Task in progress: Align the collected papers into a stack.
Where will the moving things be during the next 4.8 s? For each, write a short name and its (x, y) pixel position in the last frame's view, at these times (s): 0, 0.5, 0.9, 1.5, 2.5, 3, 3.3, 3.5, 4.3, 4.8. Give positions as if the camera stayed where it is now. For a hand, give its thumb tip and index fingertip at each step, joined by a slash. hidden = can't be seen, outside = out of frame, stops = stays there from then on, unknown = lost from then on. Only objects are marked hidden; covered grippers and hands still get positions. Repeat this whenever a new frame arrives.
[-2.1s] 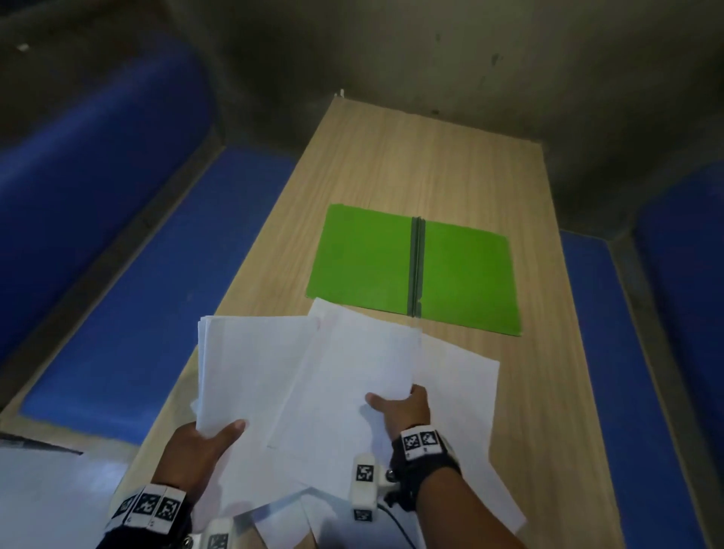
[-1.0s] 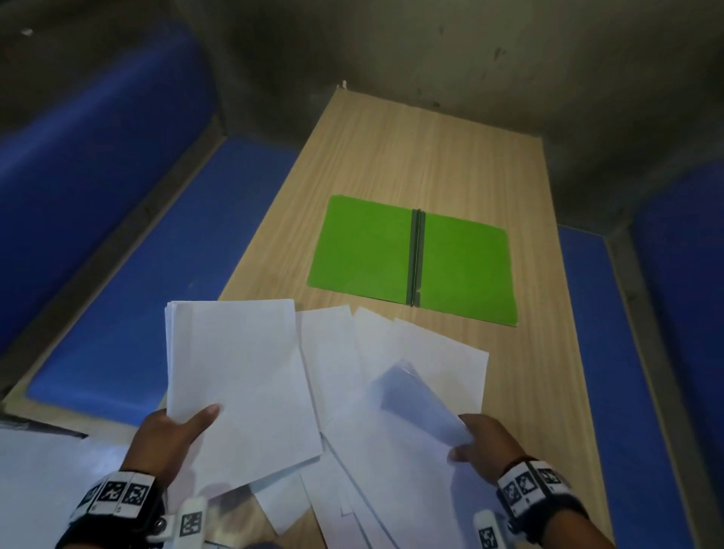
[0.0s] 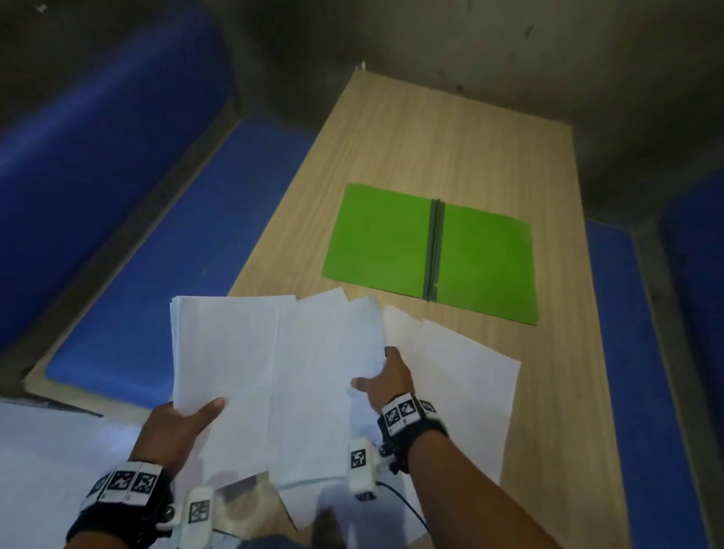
stack of white papers: (230, 387) (237, 387) (273, 389) (285, 394) (428, 417) (447, 390) (452, 396) (456, 400) (463, 387) (457, 403)
loose white paper sheets: (328, 391) (466, 405) (444, 404) (415, 429) hidden hidden hidden hidden hidden hidden
left hand: (225, 399)/(212, 404) (217, 400)/(206, 407) (251, 401)/(240, 409) (262, 405)/(250, 415) (369, 389)/(386, 408) (421, 385)/(410, 355) unknown
right hand: (354, 377)/(375, 360) (494, 424)/(509, 425) (469, 433)/(498, 435) (443, 437)/(467, 421) (455, 438)/(481, 406) (460, 412)/(467, 389) unknown

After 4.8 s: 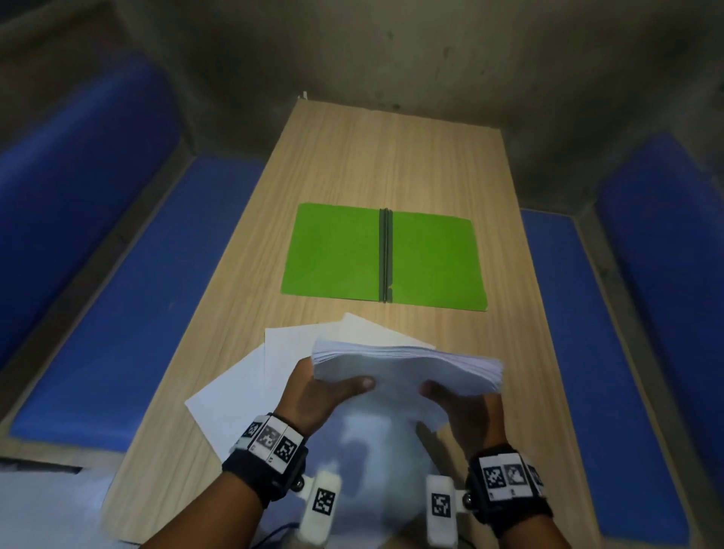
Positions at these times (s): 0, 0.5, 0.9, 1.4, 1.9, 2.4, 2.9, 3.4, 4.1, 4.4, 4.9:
stack of white papers: (402, 387) (397, 375) (359, 367) (282, 394) (241, 392) (247, 392) (181, 411) (189, 410) (169, 421) (145, 395) (358, 404)
loose white paper sheets: (258, 387) (258, 387) (258, 387) (366, 418) (370, 396) (360, 390) (334, 382) (302, 407) (258, 449) (306, 426) hidden
left hand: (371, 385)/(365, 362) (370, 390)/(360, 365) (320, 389)/(309, 403) (253, 409)/(245, 418) (214, 405)/(203, 424) (217, 413)/(210, 428) (153, 433)/(142, 451) (163, 432)/(156, 445) (153, 443)/(149, 463) (132, 422)/(124, 432) (302, 421)/(304, 429)
right hand: (416, 389)/(427, 381) (411, 388)/(425, 373) (383, 371)/(394, 357) (382, 437)/(388, 427) (405, 399)/(422, 405) (402, 404)/(412, 396) (383, 384)/(394, 373) (367, 390)/(373, 388) (322, 423)/(337, 396) (389, 408)/(380, 392) (408, 396)/(412, 377)

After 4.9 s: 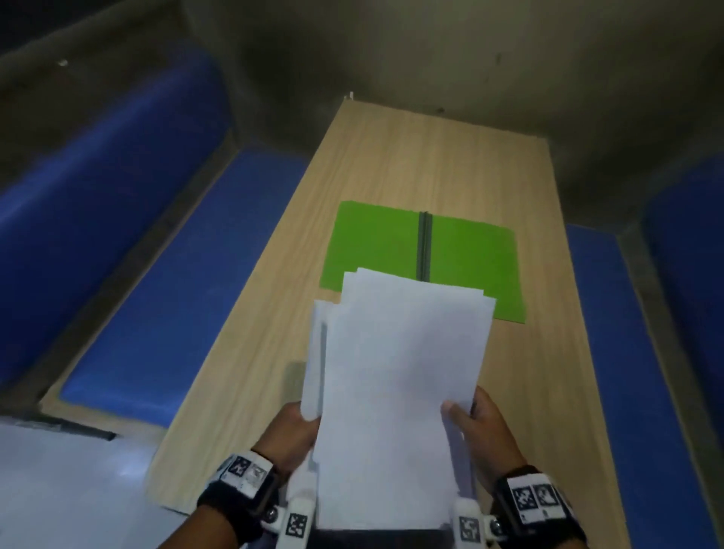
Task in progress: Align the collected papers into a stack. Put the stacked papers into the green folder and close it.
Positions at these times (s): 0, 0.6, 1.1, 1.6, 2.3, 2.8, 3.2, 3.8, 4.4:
stack of white papers: (396, 402) (445, 346) (450, 365) (448, 362) (440, 364) (426, 355) (467, 374) (500, 385) (459, 414)
green folder: (424, 255) (424, 255) (424, 255) (424, 255) (424, 255) (424, 255) (424, 255) (419, 294) (394, 417)
left hand: (341, 412)/(341, 420) (403, 360)/(390, 335) (412, 330)/(391, 306) (410, 328)/(386, 305) (406, 376)/(395, 353) (392, 369)/(390, 367) (405, 317)/(393, 304) (389, 344)/(387, 315) (320, 431)/(302, 406)
right hand: (447, 399)/(450, 381) (485, 381)/(508, 357) (512, 370)/(525, 347) (510, 350)/(513, 342) (464, 375)/(474, 369) (466, 394)/(468, 379) (496, 428)/(507, 410) (528, 440)/(539, 421) (497, 465)/(506, 446)

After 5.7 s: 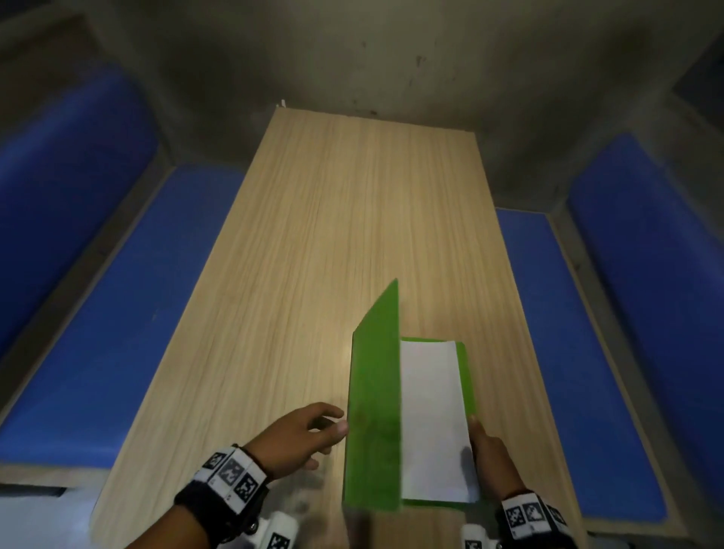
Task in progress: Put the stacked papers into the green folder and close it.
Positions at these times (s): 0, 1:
green folder: (390, 413) (458, 386)
left hand: (351, 420)/(346, 413) (430, 423)/(409, 401)
right hand: (464, 408)/(452, 446) (502, 429)/(509, 416)

